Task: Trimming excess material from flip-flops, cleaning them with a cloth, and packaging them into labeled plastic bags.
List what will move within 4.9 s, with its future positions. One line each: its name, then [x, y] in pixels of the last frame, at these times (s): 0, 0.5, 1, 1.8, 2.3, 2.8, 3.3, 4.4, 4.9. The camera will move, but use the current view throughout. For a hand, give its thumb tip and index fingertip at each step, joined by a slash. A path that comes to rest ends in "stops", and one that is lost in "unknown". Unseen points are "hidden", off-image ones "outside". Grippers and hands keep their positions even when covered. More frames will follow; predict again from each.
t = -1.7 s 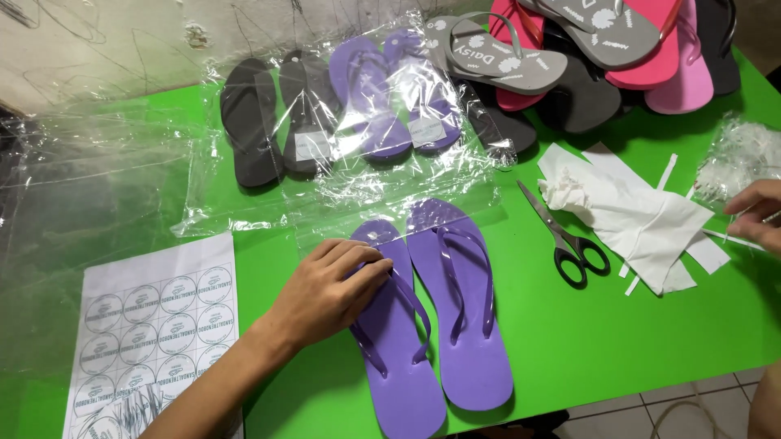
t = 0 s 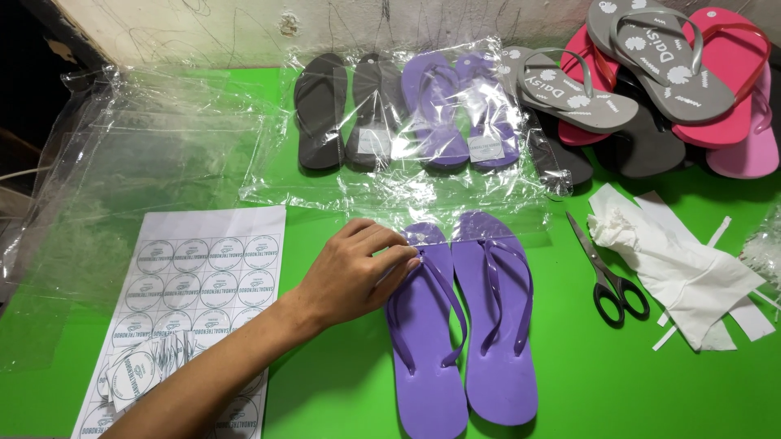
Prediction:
black-handled scissors: [604, 273] [604, 273] [604, 273] [604, 273] [604, 273] [605, 274] [615, 275] [521, 277] [526, 273]
thin white plastic tag string: hidden hidden hidden [474, 248] [448, 256] [456, 267] stops
left hand: [412, 258]/[411, 258] [416, 263]/[414, 263] [423, 262]/[434, 235] [454, 248]/[466, 231] [447, 250]/[457, 240] [449, 262]/[453, 251] [445, 259]/[448, 249] [447, 260]/[453, 253] [447, 260]/[454, 253]

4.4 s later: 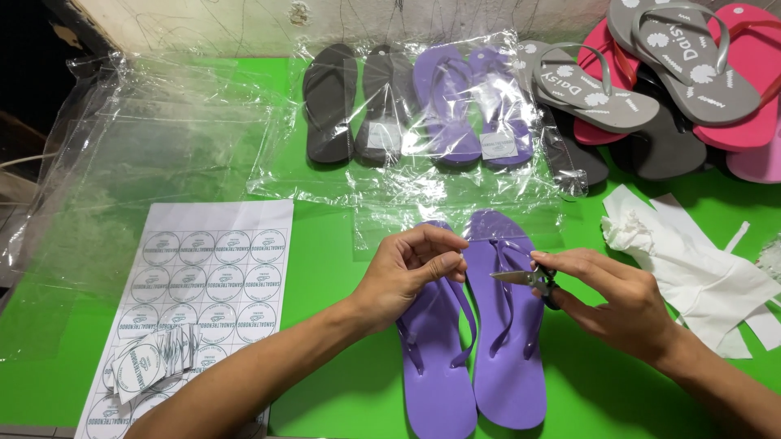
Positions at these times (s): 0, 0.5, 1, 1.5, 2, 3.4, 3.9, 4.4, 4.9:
black-handled scissors: [533, 279] [539, 274] [536, 283] [521, 292] [523, 295] [527, 319] [527, 319] [521, 280] [517, 287]
thin white plastic tag string: [463, 268] [464, 269] [465, 285] [457, 332] [459, 350] [481, 359] [488, 352] [481, 321] [467, 287]
left hand: [458, 260]/[464, 253] [458, 260]/[465, 253] [461, 266]/[465, 259] [472, 277]/[471, 269] [471, 288]/[475, 284] [508, 333]/[497, 301] [511, 335]/[493, 298] [492, 294]/[496, 288] [470, 269]/[473, 266]
right hand: [551, 291]/[540, 259] [557, 290]/[540, 260] [526, 341]/[539, 265] [522, 324]/[545, 282] [546, 307]/[548, 284] [511, 340]/[523, 314] [511, 343]/[524, 321] [502, 291]/[519, 273] [498, 314]/[533, 281]

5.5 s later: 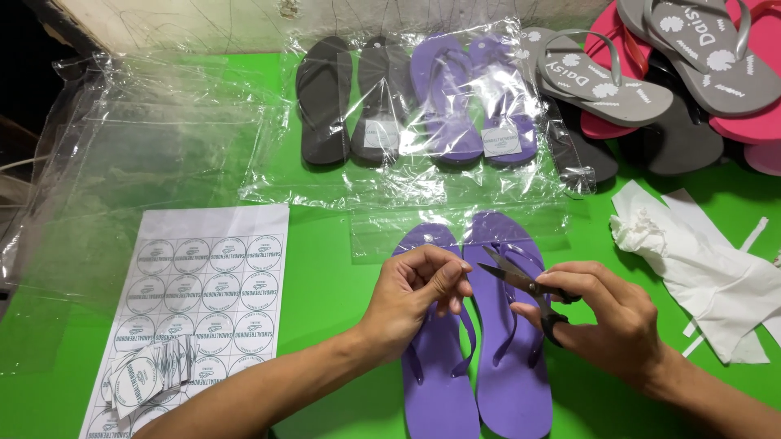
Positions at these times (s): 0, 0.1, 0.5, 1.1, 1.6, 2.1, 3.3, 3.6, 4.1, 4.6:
black-handled scissors: [533, 289] [532, 288] [529, 295] [533, 297] [532, 299] [533, 294] [529, 311] [526, 317] [530, 301] [525, 307]
thin white plastic tag string: [461, 290] [461, 292] [458, 297] [442, 331] [436, 347] [436, 341] [464, 290] [468, 290] [478, 295] [469, 281]
left hand: [461, 268]/[468, 274] [462, 270]/[468, 271] [460, 272]/[467, 277] [470, 289]/[476, 290] [470, 292]/[478, 293] [471, 293]/[481, 290] [469, 289]/[471, 283] [474, 294]/[477, 285] [478, 293]/[485, 294] [467, 281]/[473, 277]
right hand: [515, 313]/[543, 282] [517, 311]/[542, 282] [544, 302]/[548, 288] [555, 300]/[557, 284] [548, 303]/[556, 287] [548, 298]/[554, 283] [514, 329]/[550, 306] [509, 334]/[547, 319] [513, 322]/[540, 300] [511, 327]/[539, 311]

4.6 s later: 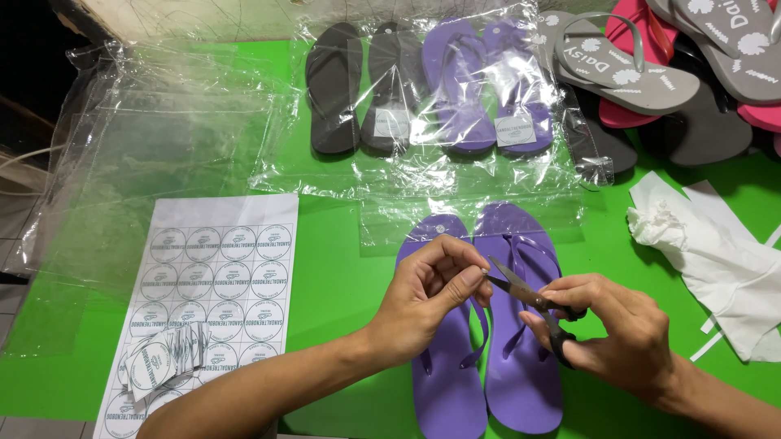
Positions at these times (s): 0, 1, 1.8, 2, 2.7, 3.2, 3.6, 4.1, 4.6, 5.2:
thin white plastic tag string: [481, 274] [481, 273] [478, 277] [478, 277] [479, 278] [480, 278] [478, 277] [481, 276] [522, 262] [511, 275]
right hand: [523, 321]/[552, 305] [523, 326]/[556, 293] [539, 317]/[566, 304] [549, 311]/[565, 299] [560, 306]/[569, 302] [531, 319]/[568, 304] [541, 317]/[567, 306] [528, 324]/[568, 306] [532, 321]/[569, 311] [563, 306]/[565, 305]

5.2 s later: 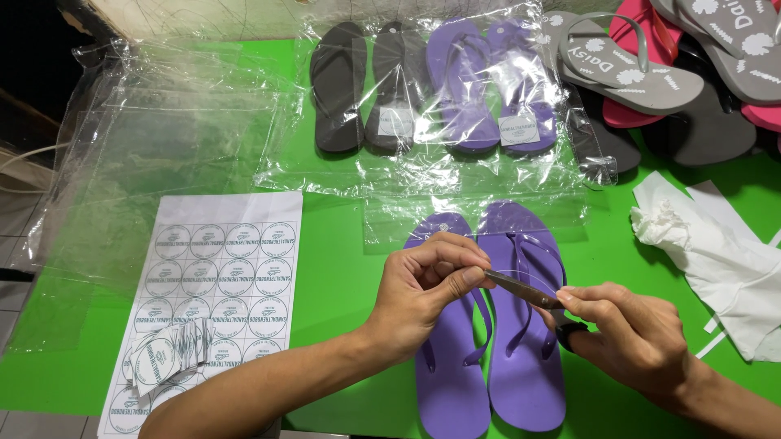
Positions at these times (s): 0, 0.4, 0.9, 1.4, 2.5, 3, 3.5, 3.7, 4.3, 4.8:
black-handled scissors: [543, 300] [543, 297] [542, 299] [541, 298] [541, 301] [542, 301] [555, 304] [557, 305] [571, 298] [556, 298]
thin white plastic tag string: [515, 272] [512, 269] [517, 260] [544, 229] [551, 237] [552, 238] [540, 243] [475, 257] [521, 297] [490, 289]
left hand: [482, 273]/[486, 268] [478, 270]/[483, 265] [478, 268]/[482, 260] [479, 270]/[483, 265] [480, 271]/[482, 267] [481, 273]/[483, 269] [471, 260]/[469, 264] [466, 256]/[466, 256] [482, 272]/[474, 248] [482, 280]/[477, 249]
right hand: [566, 304]/[568, 303] [567, 303]/[568, 299] [568, 305]/[568, 300] [566, 304]/[566, 299] [543, 317]/[566, 305] [552, 312]/[568, 307] [536, 318]/[574, 303] [538, 316]/[574, 303] [551, 303]/[587, 295] [551, 308]/[576, 294]

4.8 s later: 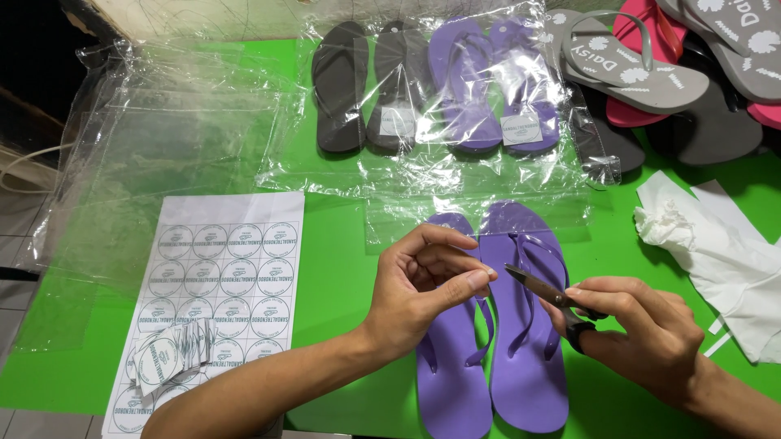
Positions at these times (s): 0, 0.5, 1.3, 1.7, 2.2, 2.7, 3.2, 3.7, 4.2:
thin white plastic tag string: [491, 290] [483, 269] [488, 259] [503, 245] [511, 240] [511, 241] [515, 239] [518, 242] [524, 262]
right hand: [553, 309]/[578, 295] [546, 311]/[579, 298] [541, 314]/[568, 299] [540, 314]/[569, 300] [543, 315]/[565, 302] [569, 308]/[570, 304] [567, 307]/[571, 299] [556, 313]/[567, 299] [567, 309]/[574, 298]

